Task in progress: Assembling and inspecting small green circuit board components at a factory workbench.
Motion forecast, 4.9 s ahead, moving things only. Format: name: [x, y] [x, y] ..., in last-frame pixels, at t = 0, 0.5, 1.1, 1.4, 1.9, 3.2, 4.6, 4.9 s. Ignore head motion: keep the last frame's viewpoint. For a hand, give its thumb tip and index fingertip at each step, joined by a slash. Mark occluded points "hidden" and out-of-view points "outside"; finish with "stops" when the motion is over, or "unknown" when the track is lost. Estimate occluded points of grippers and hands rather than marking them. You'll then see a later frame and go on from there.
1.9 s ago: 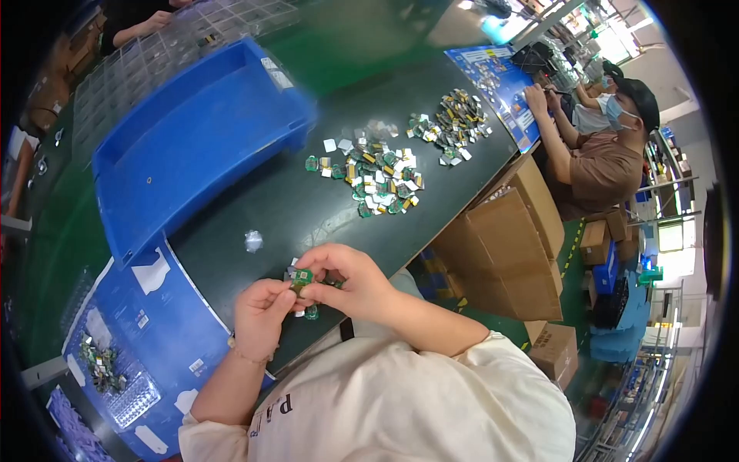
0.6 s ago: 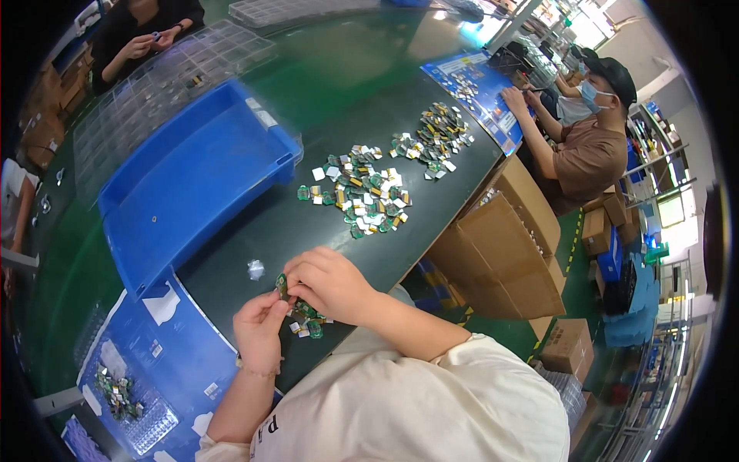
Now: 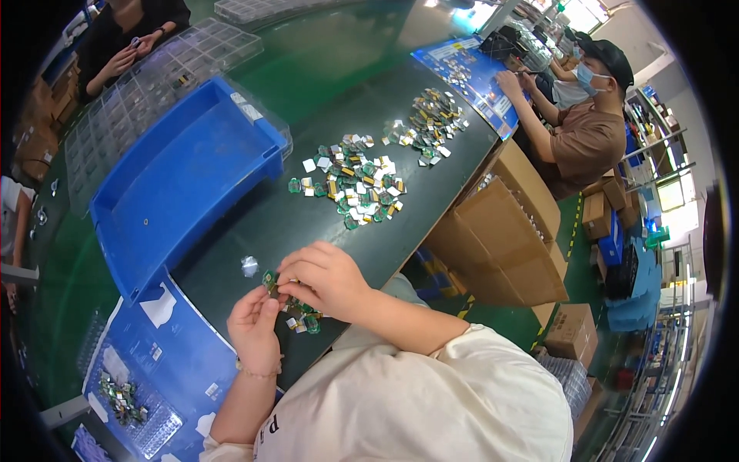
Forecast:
small green circuit board with battery: [271, 283] [280, 278] [267, 282] [269, 280] [270, 281] [278, 264] hidden hidden
small green circuit board with battery: hidden hidden hidden hidden hidden hidden [320, 222] [273, 280]
left hand: [272, 301]/[267, 286] [276, 298]/[275, 286] [271, 296]/[273, 276] [272, 297]/[271, 279] [271, 298]/[270, 280] [275, 309]/[281, 287] [292, 306]/[297, 298] [272, 297]/[277, 289]
right hand: [286, 287]/[290, 281] [290, 284]/[292, 279] [288, 292]/[279, 277] [289, 289]/[282, 279] [291, 290]/[282, 277] [276, 247]/[278, 246] [302, 221]/[306, 217] [286, 281]/[293, 278]

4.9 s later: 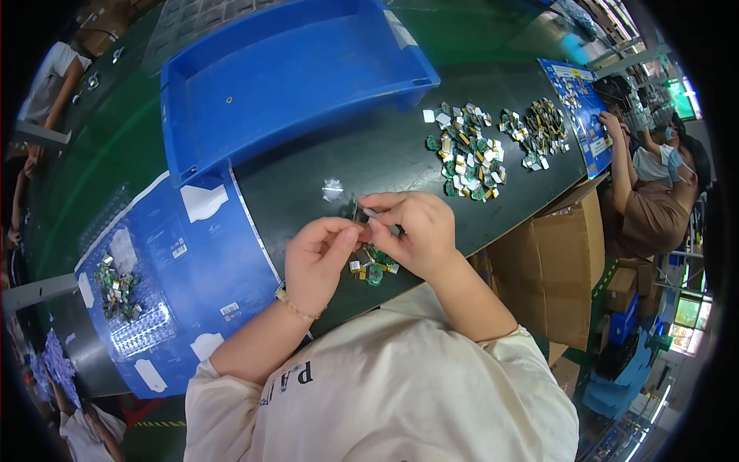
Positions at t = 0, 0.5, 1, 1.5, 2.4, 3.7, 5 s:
small green circuit board with battery: [361, 215] [352, 213] [347, 207] [351, 212] [355, 212] [357, 212] [366, 216]
left hand: [352, 232]/[360, 225] [354, 231]/[366, 230] [343, 221]/[351, 214] [342, 222]/[345, 213] [350, 227]/[350, 216] [349, 229]/[350, 217] [356, 228]/[363, 219]
right hand: [374, 221]/[388, 221] [366, 224]/[379, 222] [362, 232]/[369, 231] [364, 233]/[363, 216] [368, 224]/[373, 216] [373, 225]/[377, 214] [374, 239]/[377, 228]

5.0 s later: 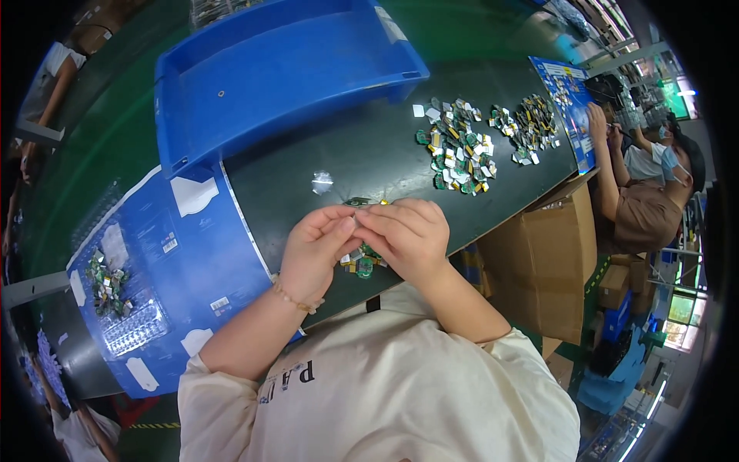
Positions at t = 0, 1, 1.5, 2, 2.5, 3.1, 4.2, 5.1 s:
small green circuit board with battery: [358, 208] [359, 206] [366, 220] [366, 229] [375, 241] [381, 245] [375, 235] [371, 230]
left hand: [348, 220]/[354, 212] [347, 220]/[359, 207] [348, 226]/[359, 216] [346, 231]/[356, 225] [355, 243]/[357, 236] [361, 245]/[375, 241] [351, 230]/[369, 226] [359, 246]/[363, 237]
right hand: [365, 231]/[369, 219] [389, 69]/[382, 47] [385, 227]/[375, 199] [385, 232]/[378, 216] [386, 253]/[389, 249] [383, 254]/[392, 246] [376, 240]/[386, 236] [377, 238]/[383, 215]

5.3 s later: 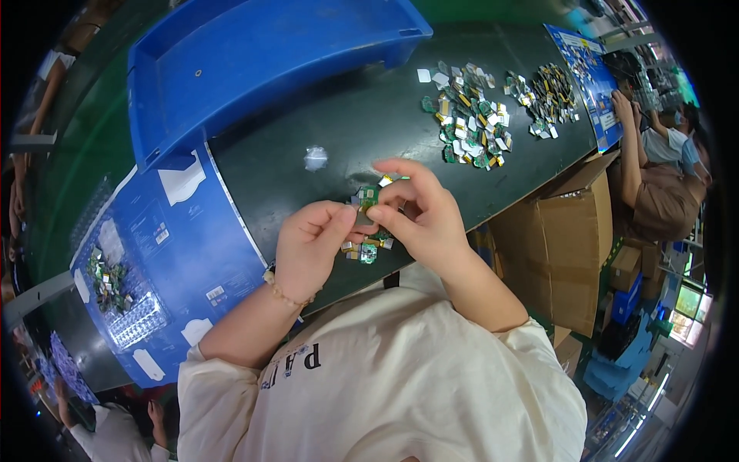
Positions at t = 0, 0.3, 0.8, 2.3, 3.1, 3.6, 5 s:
blue plastic bin: [260, 52] [260, 52] [260, 52] [260, 52] [260, 52] [260, 52] [320, 18]
bunch of small green circuit boards: [368, 237] [368, 237] [368, 237] [382, 211] [327, 203] [76, 303] hidden
left hand: [354, 219]/[363, 215] [342, 210]/[356, 196] [353, 219]/[359, 204] [379, 242]/[363, 197] [344, 204]/[342, 189] [76, 289]/[68, 286] [205, 79]/[201, 70]
right hand: [372, 220]/[377, 180] [374, 214]/[383, 205] [379, 204]/[384, 200] [418, 197]/[413, 168] [448, 189]/[459, 146] [444, 193]/[451, 152] [484, 155]/[483, 129]

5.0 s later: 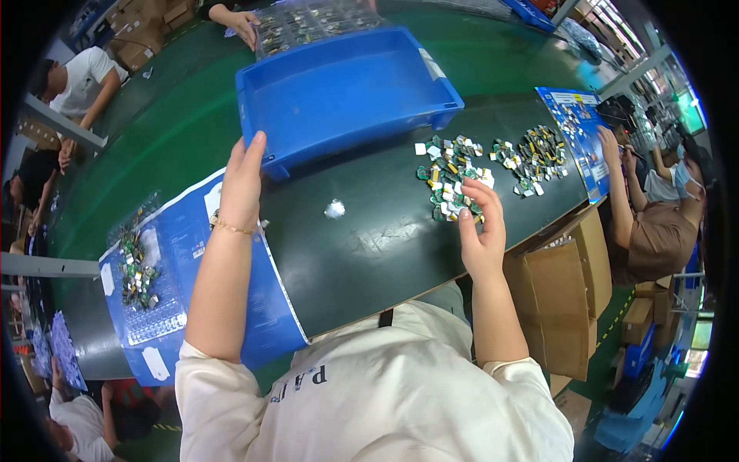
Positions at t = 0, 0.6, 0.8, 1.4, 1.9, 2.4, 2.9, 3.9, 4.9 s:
blue plastic bin: [344, 99] [344, 86] [278, 108] [295, 109] [341, 94] [310, 107] [284, 125] [274, 118] [261, 143]
left hand: [258, 136]/[254, 127] [244, 149]/[233, 116] [176, 196]/[169, 164] [206, 182]/[198, 153] [253, 139]/[248, 120] [231, 182]/[224, 157] [225, 203]/[220, 188] [200, 188]/[204, 171] [178, 205]/[180, 192]
right hand: [466, 212]/[465, 190] [459, 231]/[457, 218] [457, 231]/[455, 221] [457, 232]/[453, 224] unknown

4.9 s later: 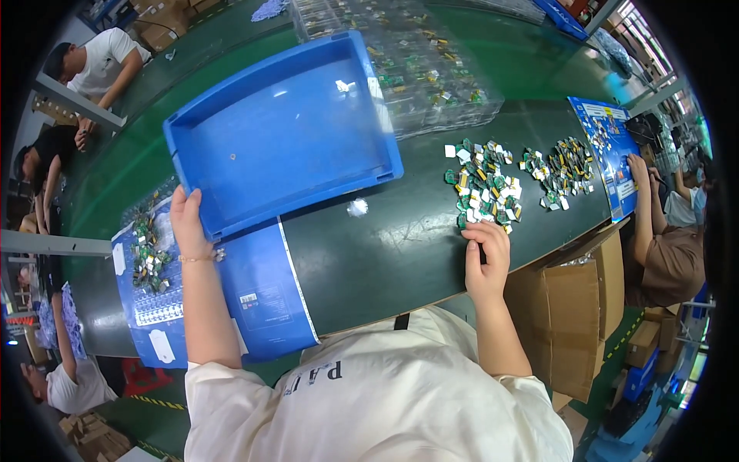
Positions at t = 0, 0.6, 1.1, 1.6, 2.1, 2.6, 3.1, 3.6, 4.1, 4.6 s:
blue plastic bin: [283, 135] [253, 164] [257, 159] [255, 159] [255, 165] [251, 174] stops
small green circuit board with battery: hidden hidden hidden hidden hidden hidden hidden [496, 225] [425, 239] [425, 247]
left hand: [194, 193]/[196, 180] [177, 211]/[181, 196] [181, 195]/[179, 192] [179, 196]/[161, 183] [183, 205]/[170, 183] [156, 223]/[151, 210] [396, 263]/[410, 261] [425, 267]/[438, 265] [409, 255]/[418, 244] [395, 229]/[407, 216]
right hand: [473, 243]/[468, 236] [474, 241]/[469, 236] [476, 241]/[471, 236] [475, 241]/[470, 236] [476, 241]/[470, 235] [477, 240]/[472, 234] [488, 231]/[491, 213] [488, 222]/[493, 219] [448, 236]/[447, 237] [440, 237]/[437, 239]

